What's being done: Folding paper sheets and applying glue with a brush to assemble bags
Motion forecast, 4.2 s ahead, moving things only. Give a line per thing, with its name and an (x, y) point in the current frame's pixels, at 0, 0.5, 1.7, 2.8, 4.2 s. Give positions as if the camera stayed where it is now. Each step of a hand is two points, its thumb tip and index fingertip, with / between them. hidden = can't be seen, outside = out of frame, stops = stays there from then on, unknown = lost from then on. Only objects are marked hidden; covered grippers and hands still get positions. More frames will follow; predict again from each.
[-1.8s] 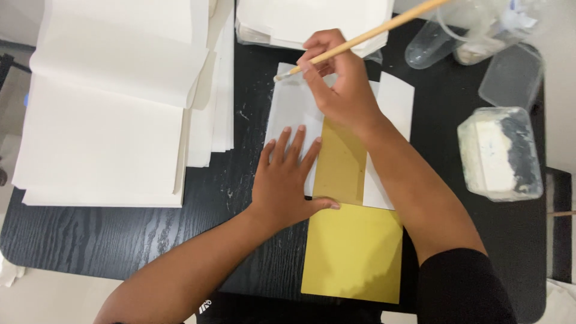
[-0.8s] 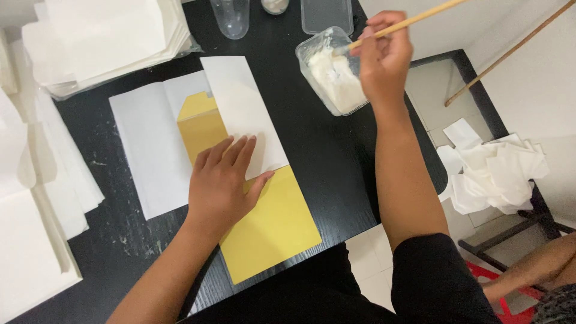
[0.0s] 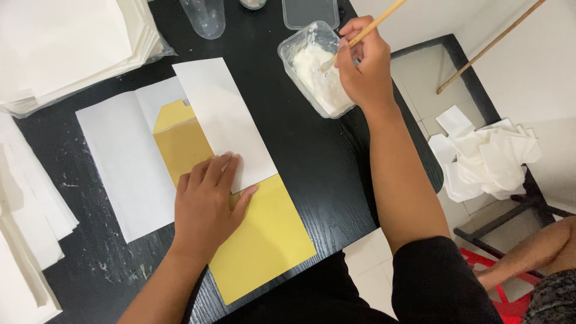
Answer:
wooden glue brush: (371, 27) (377, 30) (65, 65) (95, 55) (95, 64)
white paper sheet folded into a bag: (180, 137) (181, 136) (144, 141) (133, 140) (137, 143)
left hand: (254, 188)/(236, 159) (253, 187)/(236, 159) (213, 178)/(172, 149) (212, 177)/(162, 141) (212, 176)/(163, 141)
right hand: (343, 40)/(341, 36) (359, 28)/(362, 24) (49, 75)/(63, 63) (62, 88)/(74, 81) (69, 97)/(75, 90)

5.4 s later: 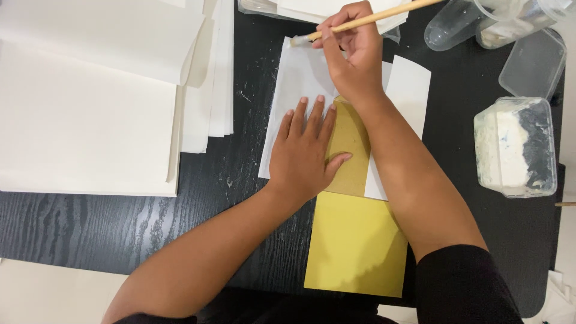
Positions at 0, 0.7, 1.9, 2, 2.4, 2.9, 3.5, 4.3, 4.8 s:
wooden glue brush: (369, 19) (362, 24) (365, 16) (364, 18) (388, 17) outside (542, 154) stops
white paper sheet folded into a bag: (324, 103) (324, 104) (325, 103) (325, 104) (332, 103) (349, 124) (372, 128) (356, 123) (347, 124)
left hand: (351, 153)/(333, 106) (350, 153)/(333, 105) (349, 153)/(362, 122) (349, 156)/(361, 127) (348, 156)/(360, 127) (345, 155)/(346, 121) (369, 162)/(373, 133) (355, 166)/(355, 138) (345, 90)/(339, 55)
right hand: (324, 26)/(333, 26) (328, 32)/(339, 28) (320, 27)/(328, 25) (312, 34)/(318, 31) (318, 45)/(325, 39) outside/(555, 137) (570, 168)/(553, 128) (398, 148)/(421, 110) (379, 143)/(400, 109)

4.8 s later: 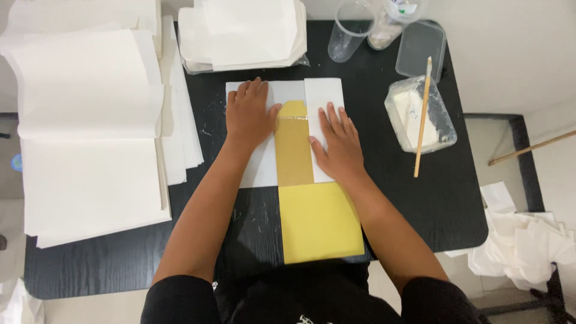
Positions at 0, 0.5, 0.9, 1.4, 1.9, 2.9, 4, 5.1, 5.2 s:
white paper sheet folded into a bag: (286, 131) (291, 132) (288, 132) (288, 133) (299, 131) (310, 129) stops
left hand: (278, 107)/(265, 85) (274, 96)/(256, 81) (259, 97)/(235, 83) (259, 151)/(219, 116) (281, 176)/(278, 151) (307, 174)/(315, 149) (314, 155)/(316, 127) (314, 190)/(320, 161) (310, 190)/(317, 163)
right hand: (312, 139)/(320, 111) (311, 139)/(321, 112) (312, 139)/(321, 112) (311, 138)/(320, 112) (323, 131)/(319, 110) (327, 131)/(321, 107) (327, 131)/(322, 107) (325, 133)/(322, 108) (322, 135)/(319, 111)

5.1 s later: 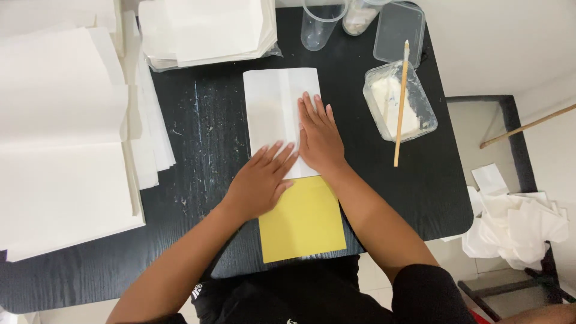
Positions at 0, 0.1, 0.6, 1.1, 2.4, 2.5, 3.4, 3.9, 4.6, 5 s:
left hand: (293, 186)/(298, 155) (289, 186)/(295, 157) (286, 125)/(285, 97) (293, 107)/(286, 78) (293, 182)/(293, 142) (295, 195)/(297, 158) (292, 153)/(295, 114) (288, 141)/(290, 112) (292, 172)/(296, 139) (289, 152)/(291, 117)
right hand: (304, 126)/(299, 100) (301, 128)/(296, 103) (299, 116)/(295, 91) (296, 113)/(293, 89) (299, 111)/(293, 88) stops

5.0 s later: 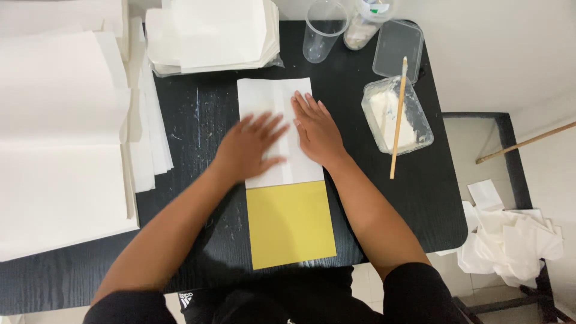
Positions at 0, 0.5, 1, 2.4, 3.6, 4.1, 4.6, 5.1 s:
left hand: (285, 160)/(288, 126) (289, 138)/(289, 104) (282, 155)/(284, 121) (264, 116)/(257, 106) (264, 115)/(250, 106) (263, 114)/(250, 105) (263, 113)/(249, 106) (265, 115)/(258, 106)
right hand: (297, 121)/(292, 98) (296, 122)/(292, 99) (297, 121)/(292, 100) (283, 128)/(282, 114) (292, 122)/(289, 107) (293, 118)/(297, 100) (293, 114)/(300, 102) (298, 111)/(302, 102)

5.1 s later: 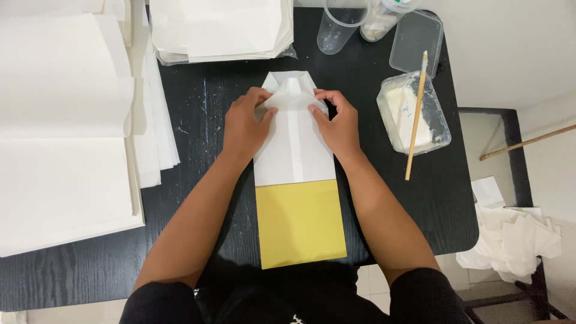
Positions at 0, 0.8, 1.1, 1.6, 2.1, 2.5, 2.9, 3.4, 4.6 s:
left hand: (276, 110)/(269, 101) (285, 142)/(289, 121) (281, 127)/(297, 106) (286, 131)/(288, 128) (300, 140)/(294, 121) (298, 127)/(296, 124) (312, 132)/(298, 131) (307, 144)/(299, 127) (275, 158)/(290, 143)
right hand: (311, 107)/(315, 97) (319, 122)/(306, 113) (318, 114)/(311, 98) (319, 115)/(313, 97) (320, 118)/(312, 96) (322, 117)/(314, 95) (321, 118)/(314, 97) (315, 117)/(312, 98) (289, 136)/(300, 100)

